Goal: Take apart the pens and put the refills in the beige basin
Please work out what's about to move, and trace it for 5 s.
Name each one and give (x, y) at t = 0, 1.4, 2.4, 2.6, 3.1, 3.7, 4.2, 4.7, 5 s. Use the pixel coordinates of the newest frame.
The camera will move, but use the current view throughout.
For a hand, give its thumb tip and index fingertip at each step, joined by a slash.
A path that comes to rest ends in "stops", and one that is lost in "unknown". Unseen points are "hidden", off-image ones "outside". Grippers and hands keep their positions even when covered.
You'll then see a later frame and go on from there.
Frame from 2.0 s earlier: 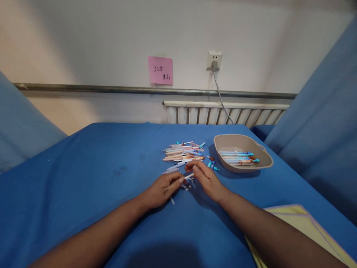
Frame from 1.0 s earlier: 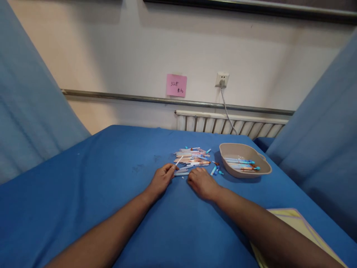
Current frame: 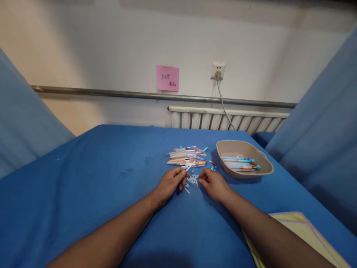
pale grey pen barrel with refill: (185, 172) (181, 182) (187, 185) (186, 188) (188, 178) (172, 163) (179, 168) (180, 172) (181, 173)
pen top with teal end: hidden (203, 164) (201, 174) (200, 176) (213, 163) (198, 182) stops
left hand: (188, 172)/(189, 178) (186, 175)/(189, 180) (191, 178)/(195, 187) (191, 177)/(195, 187) (188, 179)/(188, 184) (175, 165)/(175, 167) (181, 169)/(180, 173) (183, 173)/(182, 176) (183, 173)/(182, 177)
right hand: (201, 180)/(201, 179) (201, 170)/(200, 169) (197, 177)/(196, 178) (196, 182)/(196, 182) (208, 164)/(207, 166) (201, 175)/(202, 173) (203, 172)/(201, 169) (203, 173)/(201, 170) (204, 168)/(201, 167)

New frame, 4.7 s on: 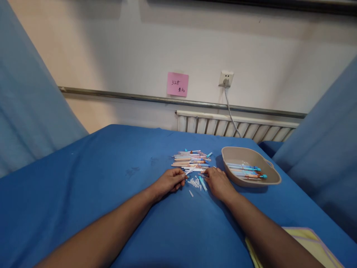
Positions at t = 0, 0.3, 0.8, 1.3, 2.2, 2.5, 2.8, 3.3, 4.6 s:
pale grey pen barrel with refill: (185, 174) (186, 174) (188, 177) (191, 180) (191, 182) (191, 184) (190, 185) (196, 186) (193, 185)
pale pink pen top: hidden (207, 170) (212, 170) (208, 174) (210, 172) (210, 175) (208, 177) (207, 182) (205, 182)
left hand: (188, 175)/(187, 178) (188, 175)/(187, 179) (189, 178)/(187, 182) (192, 182)/(189, 187) (192, 183)/(192, 187) (193, 184)/(192, 189) (191, 184)/(195, 183) (193, 193)/(195, 186) (192, 188)/(194, 186)
right hand: (208, 178)/(205, 174) (209, 172)/(205, 171) (209, 169)/(210, 172) (205, 173)/(207, 176) (212, 168)/(214, 172) (211, 170)/(213, 174) (203, 177)/(205, 179) (199, 187)/(200, 184) (201, 186)/(200, 179)

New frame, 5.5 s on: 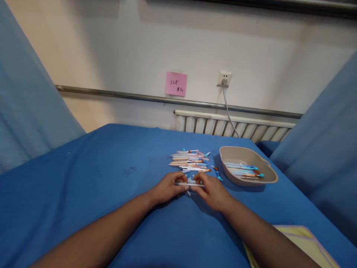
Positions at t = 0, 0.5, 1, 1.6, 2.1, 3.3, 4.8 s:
pale grey pen barrel with refill: (185, 184) (187, 186) (188, 185) (191, 185) (192, 185) (185, 192) hidden
pale pink pen top: (199, 185) (197, 186) (198, 187) (199, 185) (202, 185) (203, 174) hidden
left hand: (190, 188)/(188, 188) (191, 189)/(193, 191) (191, 189)/(193, 189) (191, 188)/(192, 190) (190, 185)/(189, 190) (192, 185)/(192, 191) (239, 156)/(238, 155)
right hand: (194, 187)/(193, 182) (194, 191)/(192, 184) (194, 193)/(194, 185) (196, 188)/(195, 188) (196, 187)/(196, 186) (210, 164)/(204, 172) (202, 170)/(202, 171)

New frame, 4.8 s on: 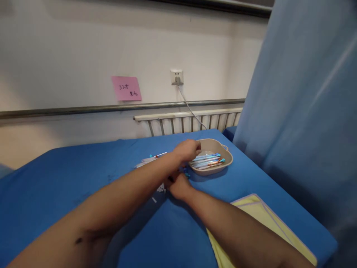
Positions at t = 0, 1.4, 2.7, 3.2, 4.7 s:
left hand: (198, 153)/(198, 152) (141, 186)/(144, 184) (133, 185)/(138, 182) (130, 184)/(136, 180) (138, 184)/(147, 177)
right hand: (165, 178)/(165, 179) (167, 186)/(164, 186) (169, 186)/(166, 184) (171, 188)/(169, 188) (168, 178)/(169, 182)

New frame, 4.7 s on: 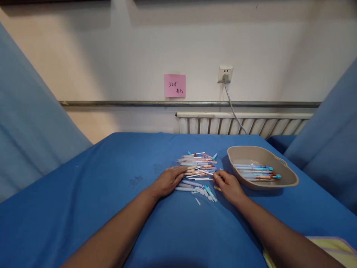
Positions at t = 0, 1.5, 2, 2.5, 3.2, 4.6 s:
light blue pen barrel: (185, 189) (185, 189) (185, 189) (188, 190) (190, 207) (193, 193)
white pen refill: (207, 173) (213, 176) (213, 176) (214, 177) (206, 188) (196, 174)
left hand: (186, 174)/(192, 170) (187, 194)/(187, 191) (186, 195)/(186, 193) (186, 189)/(186, 190) (194, 196)/(195, 203) (193, 194)/(191, 191)
right hand: (214, 176)/(212, 180) (216, 173)/(216, 176) (217, 173)/(217, 178) (219, 173)/(218, 178) (209, 183)/(209, 191) (221, 174)/(220, 177)

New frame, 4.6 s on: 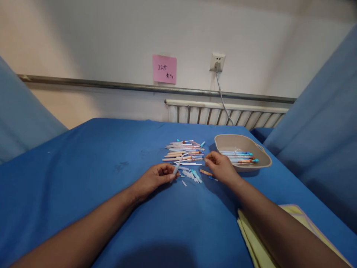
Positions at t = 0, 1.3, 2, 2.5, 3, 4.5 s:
light blue pen barrel: (176, 170) (170, 171) (179, 170) (181, 173) (182, 178) (175, 179)
white pen refill: (181, 159) (175, 153) (188, 163) (191, 169) hidden hidden
peach pen top: (206, 173) (205, 173) (199, 161) (199, 166) (195, 173) (193, 180)
left hand: (177, 177)/(176, 175) (174, 169)/(174, 168) (178, 176)/(179, 175) (179, 179)/(182, 179) (181, 181)/(182, 183) (181, 181)/(182, 181)
right hand: (205, 160)/(204, 162) (206, 170)/(206, 168) (202, 159)/(203, 163) (198, 164)/(200, 166) (192, 176)/(191, 175) (187, 182)/(188, 179)

